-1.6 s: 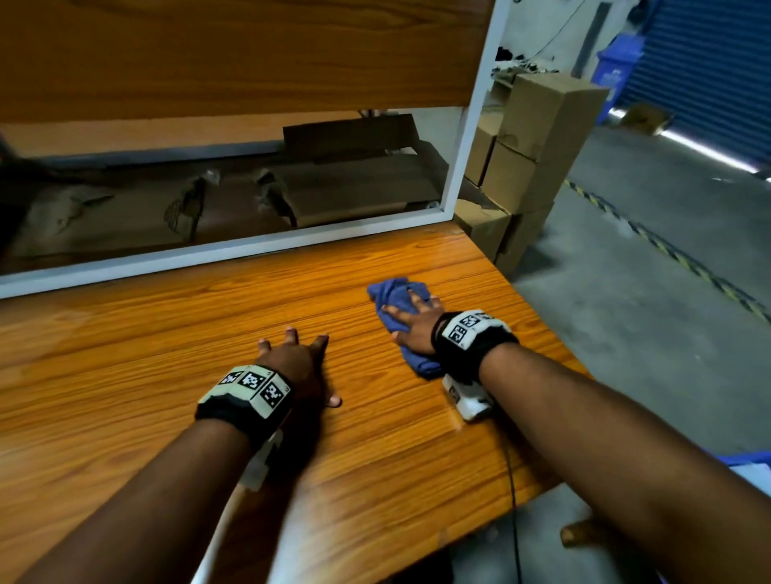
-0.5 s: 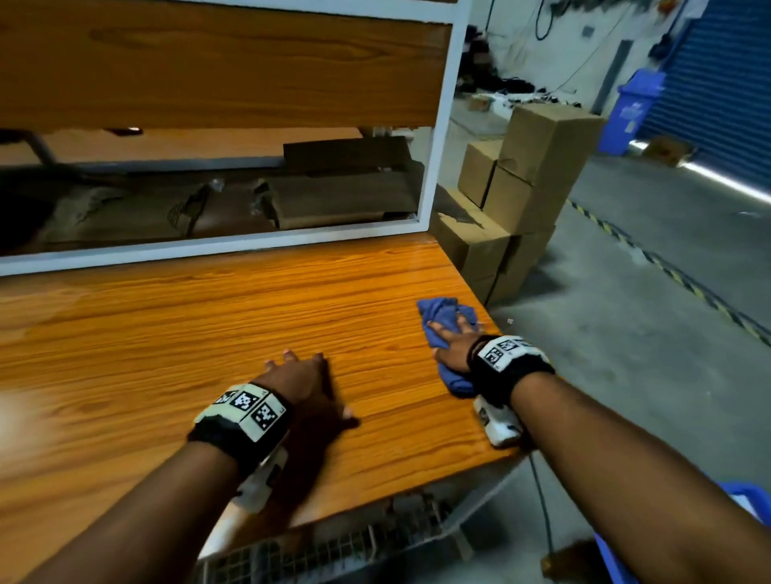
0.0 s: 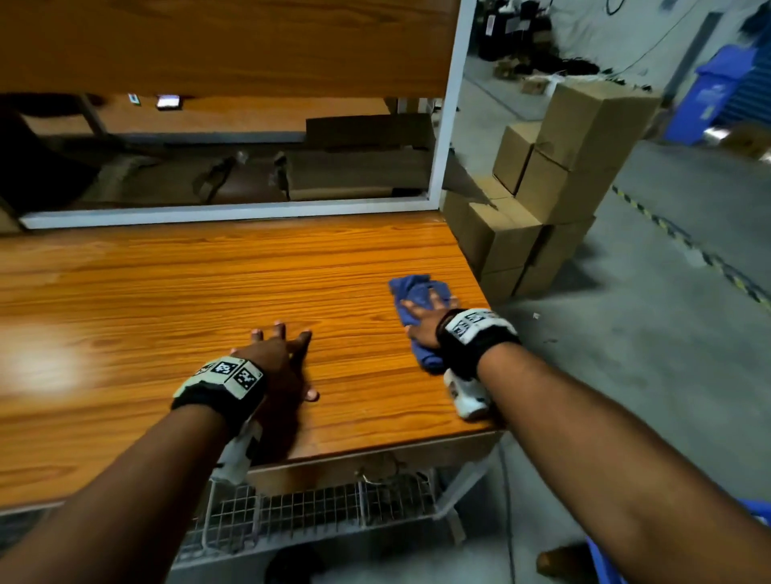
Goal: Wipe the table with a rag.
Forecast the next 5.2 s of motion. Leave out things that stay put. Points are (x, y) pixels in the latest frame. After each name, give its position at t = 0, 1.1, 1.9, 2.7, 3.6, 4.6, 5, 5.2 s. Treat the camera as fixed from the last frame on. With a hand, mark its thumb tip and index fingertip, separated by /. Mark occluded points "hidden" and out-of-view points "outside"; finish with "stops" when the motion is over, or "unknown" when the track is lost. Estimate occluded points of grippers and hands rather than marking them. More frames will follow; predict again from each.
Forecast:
blue cloth rag: (422, 315) (337, 323) (376, 335) (369, 400) (443, 418) (380, 368) (456, 353) (315, 382)
left hand: (318, 397)/(310, 330) (293, 411)/(285, 337) (256, 421)/(252, 347) (281, 447)/(270, 389) (336, 430)/(333, 373) (363, 436)/(346, 369) (217, 459)/(201, 388) (213, 457)/(204, 387)
right hand: (403, 333)/(401, 302) (321, 344)/(319, 314) (355, 349)/(364, 317) (347, 419)/(357, 379) (420, 433)/(428, 393) (368, 392)/(359, 362) (429, 364)/(437, 332) (289, 411)/(290, 370)

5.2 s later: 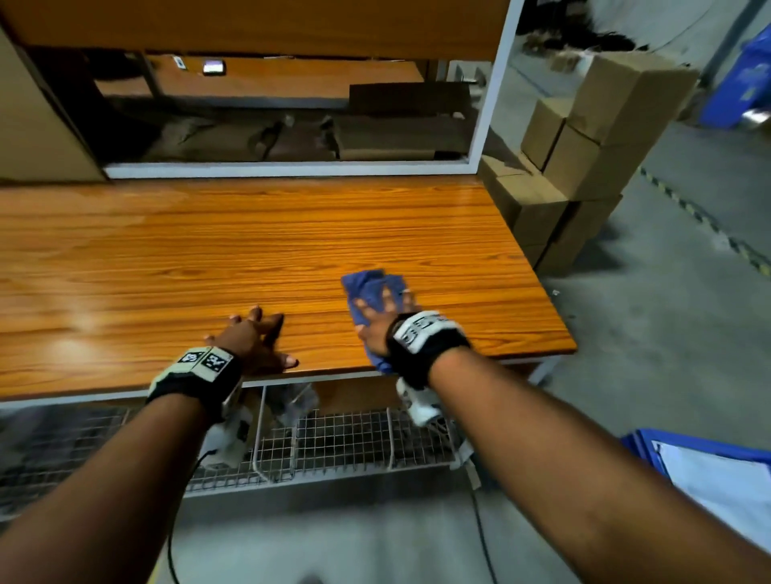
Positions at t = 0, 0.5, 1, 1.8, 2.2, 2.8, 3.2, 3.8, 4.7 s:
blue cloth rag: (376, 309) (514, 321) (487, 339) (412, 317) (415, 333) (286, 343) (16, 372) outside outside
left hand: (295, 362)/(282, 309) (297, 361)/(284, 311) (327, 343)/(329, 326) (336, 358)/(324, 320) (392, 342)/(365, 356) (270, 343)/(250, 351) outside outside outside
right hand: (355, 331)/(353, 300) (487, 323)/(499, 303) (466, 341)/(474, 317) (390, 326)/(395, 301) (418, 330)/(447, 321) (286, 348)/(313, 342) (31, 374)/(42, 342) outside outside

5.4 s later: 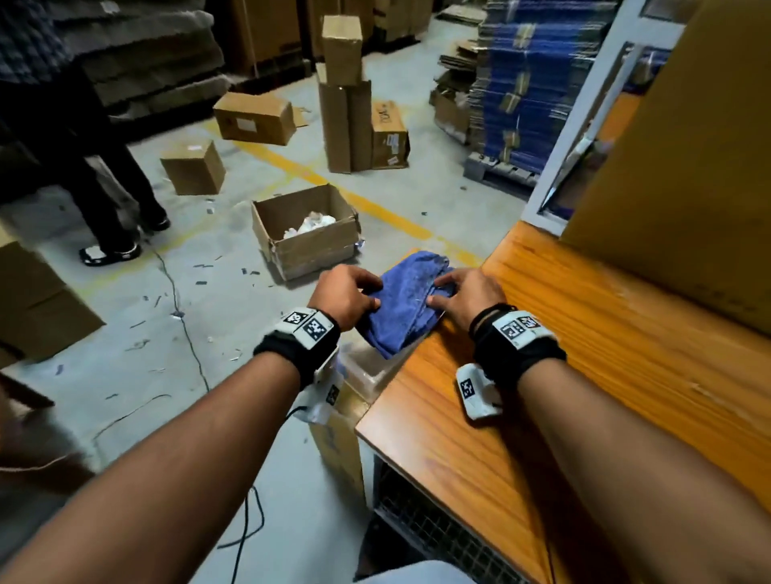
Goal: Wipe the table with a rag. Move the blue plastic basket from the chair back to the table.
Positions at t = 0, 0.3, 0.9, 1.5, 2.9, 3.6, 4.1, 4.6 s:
blue cloth rag: (404, 302) (400, 322) (400, 321) (397, 320) (397, 320) hidden hidden hidden
left hand: (377, 302)/(379, 284) (372, 320)/(378, 317) (380, 350)/(391, 353) (371, 393)/(377, 361) outside unknown
right hand: (425, 298)/(435, 286) (413, 309)/(424, 290) (405, 317)/(428, 313) (401, 334)/(429, 329) outside unknown

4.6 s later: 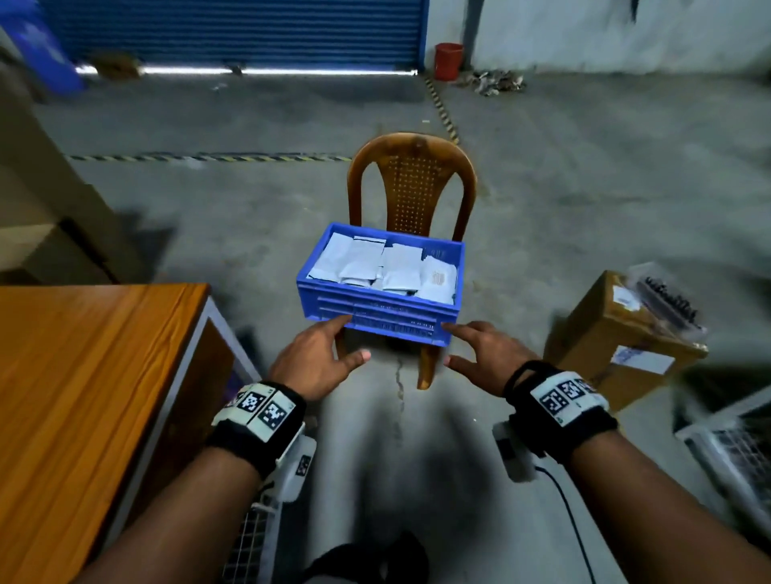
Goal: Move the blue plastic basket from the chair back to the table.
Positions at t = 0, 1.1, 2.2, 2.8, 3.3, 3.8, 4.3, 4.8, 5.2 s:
blue plastic basket of white packets: (383, 282) (389, 282) (381, 226) (334, 192) (199, 248) (25, 342) outside outside outside
left hand: (367, 351)/(348, 312) (395, 274)/(368, 285) (365, 229)/(320, 231) (295, 172)/(222, 175) (50, 230)/outside outside outside outside outside
right hand: (442, 358)/(442, 322) (401, 250)/(391, 243) (393, 189)/(380, 162) (332, 136)/(307, 95) (154, 140)/(120, 81) outside outside outside outside

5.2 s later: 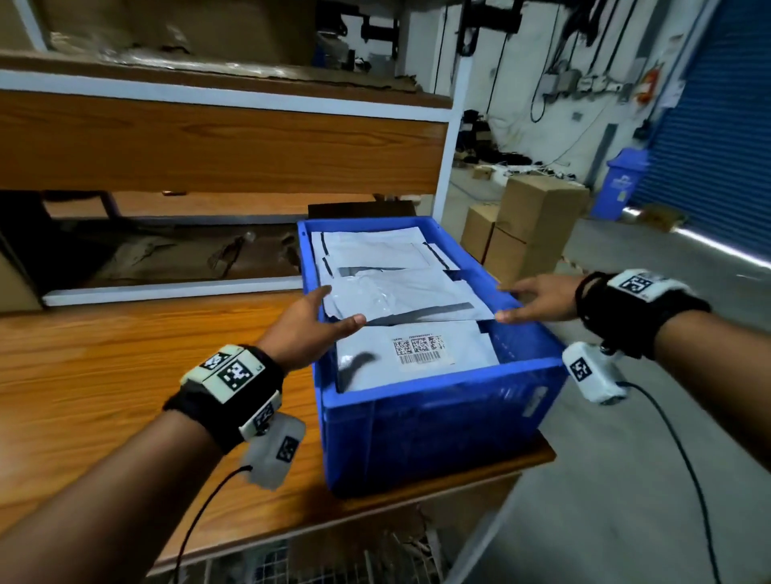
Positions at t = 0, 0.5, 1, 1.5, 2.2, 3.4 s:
blue plastic basket of white packets: (412, 349) (422, 345) (454, 345) (483, 355) (468, 362) (502, 368)
left hand: (363, 317)/(328, 281) (385, 353)/(353, 303) (414, 425)/(356, 367) (409, 432)/(381, 384) (410, 428)/(368, 379) (470, 444)/(383, 388)
right hand: (484, 321)/(497, 290) (489, 346)/(490, 314) (538, 396)/(524, 342) (569, 408)/(557, 354) (567, 405)/(559, 352) (575, 393)/(543, 361)

